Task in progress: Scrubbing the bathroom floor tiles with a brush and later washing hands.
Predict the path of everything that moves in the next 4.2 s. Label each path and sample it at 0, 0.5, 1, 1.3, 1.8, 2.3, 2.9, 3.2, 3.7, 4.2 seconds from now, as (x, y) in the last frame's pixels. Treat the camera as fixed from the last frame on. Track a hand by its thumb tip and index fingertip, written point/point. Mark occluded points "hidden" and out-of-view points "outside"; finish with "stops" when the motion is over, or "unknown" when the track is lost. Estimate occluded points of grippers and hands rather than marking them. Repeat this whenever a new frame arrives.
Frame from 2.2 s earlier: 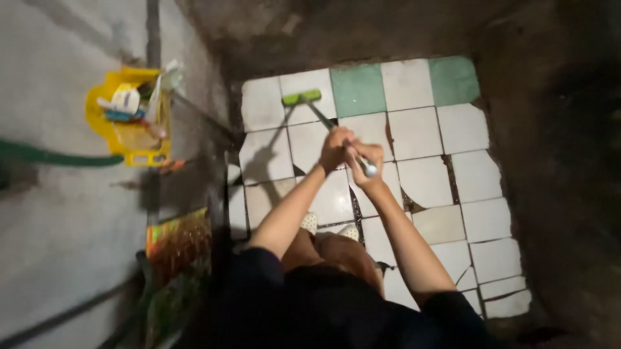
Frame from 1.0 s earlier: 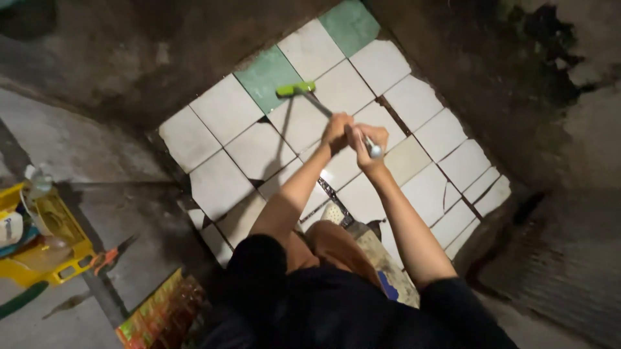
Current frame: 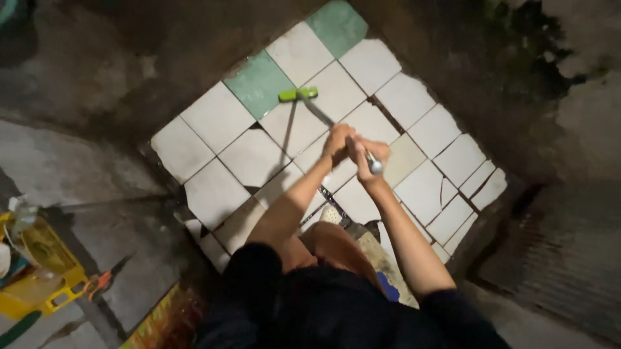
long-handled green scrub brush: (326, 118) (331, 109) (337, 103) (343, 101) (351, 64) (353, 36) (376, 37) (365, 22) (358, 33) (337, 34)
left hand: (359, 137)/(353, 139) (363, 129)/(354, 133) (362, 130)/(356, 132) (370, 130)/(365, 133) (372, 89)/(365, 95) (379, 70)/(372, 71) (404, 69)/(400, 72) (383, 59)/(380, 59) (399, 40)/(392, 51) (371, 52)/(363, 63)
right hand: (358, 142)/(355, 155) (359, 132)/(359, 148) (363, 130)/(364, 145) (369, 132)/(368, 146) (378, 85)/(382, 100) (388, 56)/(394, 74) (433, 40)/(431, 62) (391, 45)/(393, 61) (435, 8)/(436, 35) (384, 42)/(390, 59)

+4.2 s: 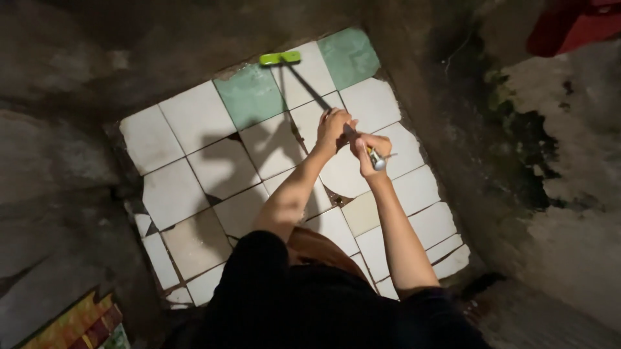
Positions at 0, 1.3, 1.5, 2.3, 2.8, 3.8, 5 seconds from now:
long-handled green scrub brush: (319, 100) (229, 147) (248, 144) (185, 152) (250, 133) (218, 147) (146, 231)
left hand: (356, 121)/(347, 128) (284, 152)/(276, 164) (309, 150)/(297, 162) (249, 159)/(240, 166) (304, 130)/(304, 125) (261, 115)/(255, 117) (208, 188)/(206, 201)
right hand: (357, 136)/(360, 152) (280, 192)/(291, 206) (287, 192)/(301, 204) (238, 202)/(247, 209) (364, 114)/(350, 137) (265, 89)/(280, 116) (177, 246)/(203, 253)

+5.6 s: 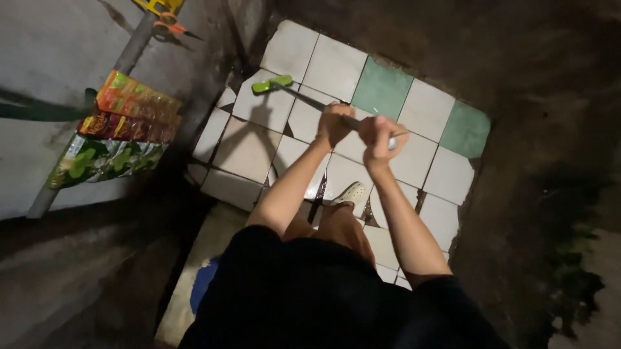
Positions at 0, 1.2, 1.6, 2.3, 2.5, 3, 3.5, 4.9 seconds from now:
long-handled green scrub brush: (314, 103) (389, 137) (394, 146) (397, 149) (398, 142) (398, 140) (402, 140) (396, 129)
left hand: (355, 114)/(346, 120) (418, 157)/(408, 161) (422, 163)/(414, 164) (424, 169)/(416, 171) (418, 168)/(411, 169) (419, 171)/(411, 171) (419, 172)/(409, 171) (411, 149)/(397, 150)
right hand: (380, 115)/(376, 141) (470, 170)/(453, 192) (470, 177)/(454, 199) (472, 185)/(455, 204) (460, 184)/(444, 204) (466, 184)/(446, 205) (456, 183)/(439, 200) (440, 154)/(423, 164)

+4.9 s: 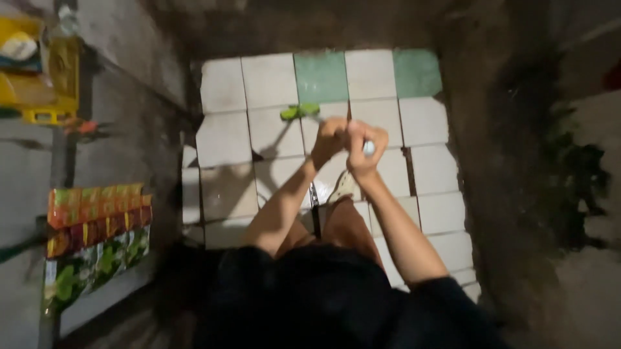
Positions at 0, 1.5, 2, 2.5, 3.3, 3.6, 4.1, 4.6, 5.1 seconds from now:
long-handled green scrub brush: (319, 121) (337, 140) (335, 140) (332, 131) (370, 144) (404, 146) (443, 170) (453, 177) (454, 175)
left hand: (349, 130)/(341, 137) (364, 145)/(354, 153) (355, 145)/(347, 151) (361, 143)/(350, 148) (397, 146)/(386, 154) (421, 154)/(410, 156) (449, 170)/(445, 177) (456, 183)/(452, 186) (457, 178)/(453, 183)
right hand: (355, 127)/(348, 142) (369, 147)/(360, 164) (366, 151)/(359, 167) (368, 146)/(357, 158) (414, 140)/(402, 159) (463, 163)/(454, 177) (512, 193)/(503, 206) (516, 210)/(511, 225) (529, 205)/(520, 221)

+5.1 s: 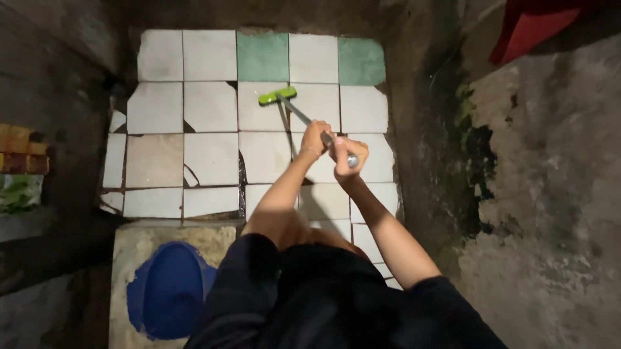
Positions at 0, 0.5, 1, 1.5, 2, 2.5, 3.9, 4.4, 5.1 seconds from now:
long-handled green scrub brush: (304, 118) (285, 97) (247, 95) (236, 114) (265, 152) (298, 188) (331, 207) (359, 207) (380, 184)
left hand: (332, 134)/(328, 139) (314, 107)/(310, 113) (284, 94)/(280, 101) (274, 114)/(272, 121) (300, 141)/(292, 146) (327, 167)/(323, 163) (366, 176)/(356, 180) (392, 177)/(382, 182) (398, 174)/(396, 182)
right hand: (342, 139)/(338, 159) (314, 101)/(316, 118) (270, 75)/(275, 99) (265, 106)/(271, 127) (298, 143)/(304, 162) (329, 180)/(331, 195) (362, 212)/(368, 227) (411, 199)/(408, 220) (425, 207)/(416, 215)

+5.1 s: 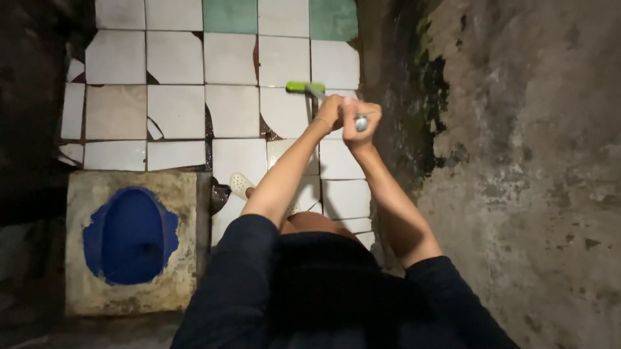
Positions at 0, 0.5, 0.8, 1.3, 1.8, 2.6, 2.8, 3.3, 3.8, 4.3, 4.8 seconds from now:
long-handled green scrub brush: (322, 98) (309, 91) (349, 98) (371, 88) (374, 77) (418, 82) (413, 76) (416, 78) (410, 89) (370, 88) (325, 95)
left hand: (348, 100)/(348, 110) (336, 107)/(331, 113) (384, 108)/(375, 111) (397, 103)/(391, 105) (394, 96)/(388, 95) (439, 89)/(435, 88) (426, 86)/(419, 89) (435, 89)/(428, 87) (421, 104)/(418, 107) (390, 101)/(389, 105) (351, 98)/(349, 101)
right hand: (351, 96)/(346, 111) (332, 101)/(332, 118) (392, 87)/(384, 111) (410, 73)/(404, 96) (425, 49)/(415, 75) (484, 52)/(479, 77) (470, 62)/(462, 72) (478, 62)/(470, 85) (454, 94)/(453, 109) (415, 103)/(412, 113) (371, 102)/(374, 110)

